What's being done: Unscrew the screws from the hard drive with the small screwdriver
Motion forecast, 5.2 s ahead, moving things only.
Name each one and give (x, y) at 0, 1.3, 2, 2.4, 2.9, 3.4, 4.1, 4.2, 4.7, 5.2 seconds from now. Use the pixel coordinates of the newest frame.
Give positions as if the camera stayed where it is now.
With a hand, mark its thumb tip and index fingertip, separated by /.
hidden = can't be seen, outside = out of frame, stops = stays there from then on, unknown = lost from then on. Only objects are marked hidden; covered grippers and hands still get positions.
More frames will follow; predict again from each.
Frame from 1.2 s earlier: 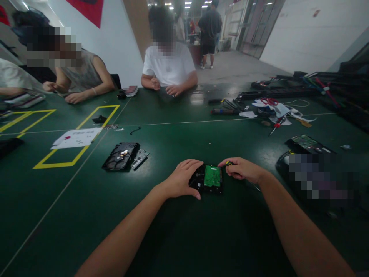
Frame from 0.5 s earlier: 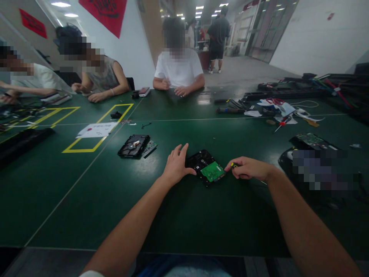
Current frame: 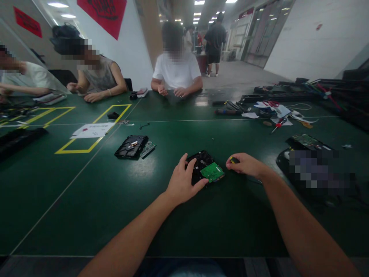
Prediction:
small yellow and black screwdriver: (235, 162) (235, 159) (226, 154) (228, 157) (229, 156) (229, 156) (224, 157) (224, 157) (217, 161) (217, 161)
left hand: (206, 179)/(197, 159) (201, 184)/(203, 159) (199, 182)/(202, 158) (201, 182)/(202, 158) (201, 182)/(203, 159) (201, 182)/(202, 159) (202, 182)/(203, 162) (202, 182)/(203, 162) (204, 182)/(208, 171) (206, 183)/(212, 172)
right hand: (226, 166)/(227, 166) (229, 164)/(227, 162) (220, 154)/(218, 155) (225, 158)/(223, 158) (227, 157)/(225, 157) (226, 155)/(225, 156) (217, 155)/(218, 157) (216, 156)/(217, 158) (210, 162)/(211, 163) (210, 160)/(212, 162)

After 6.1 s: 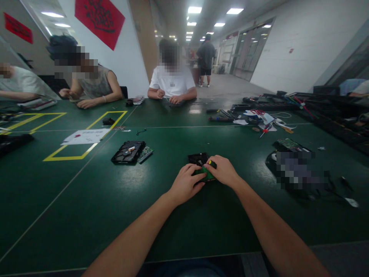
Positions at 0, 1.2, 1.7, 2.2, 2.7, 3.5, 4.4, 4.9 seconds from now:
small yellow and black screwdriver: (213, 165) (212, 167) (212, 166) (214, 163) (225, 149) (223, 147) (216, 152) (214, 152)
right hand: (206, 164)/(207, 166) (206, 167)/(206, 168) (207, 167)/(207, 168) (209, 163)/(208, 163) (220, 150)/(222, 141) (218, 150)/(228, 137) (212, 154)/(219, 141) (211, 155)/(218, 142)

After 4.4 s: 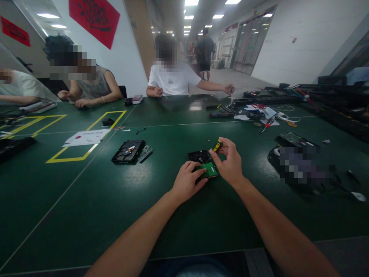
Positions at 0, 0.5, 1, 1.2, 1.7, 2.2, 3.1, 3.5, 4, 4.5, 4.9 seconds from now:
right hand: (212, 151)/(219, 138) (211, 153)/(218, 138) (208, 154)/(214, 140) stops

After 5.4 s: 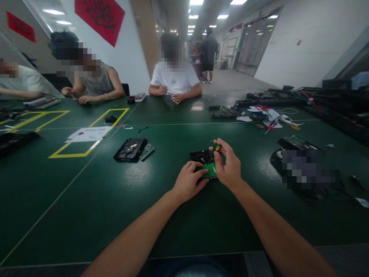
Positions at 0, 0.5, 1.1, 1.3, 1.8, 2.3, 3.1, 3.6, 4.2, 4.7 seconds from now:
black hard drive with green circuit board: (205, 165) (204, 165) (204, 161) (204, 159) stops
small yellow and black screwdriver: (217, 151) (215, 149) (214, 150) (213, 147) (209, 142) stops
left hand: (208, 179)/(209, 171) (208, 180)/(209, 171) (205, 174)/(207, 166) (206, 171)/(208, 164) stops
right hand: (216, 153)/(218, 139) (215, 153)/(217, 139) (213, 152)/(215, 140) (218, 142)/(215, 137) (209, 132)/(209, 134) (212, 133)/(212, 134) (208, 134)/(213, 134) (208, 133)/(207, 136) (208, 134)/(207, 136) (206, 136)/(209, 135)

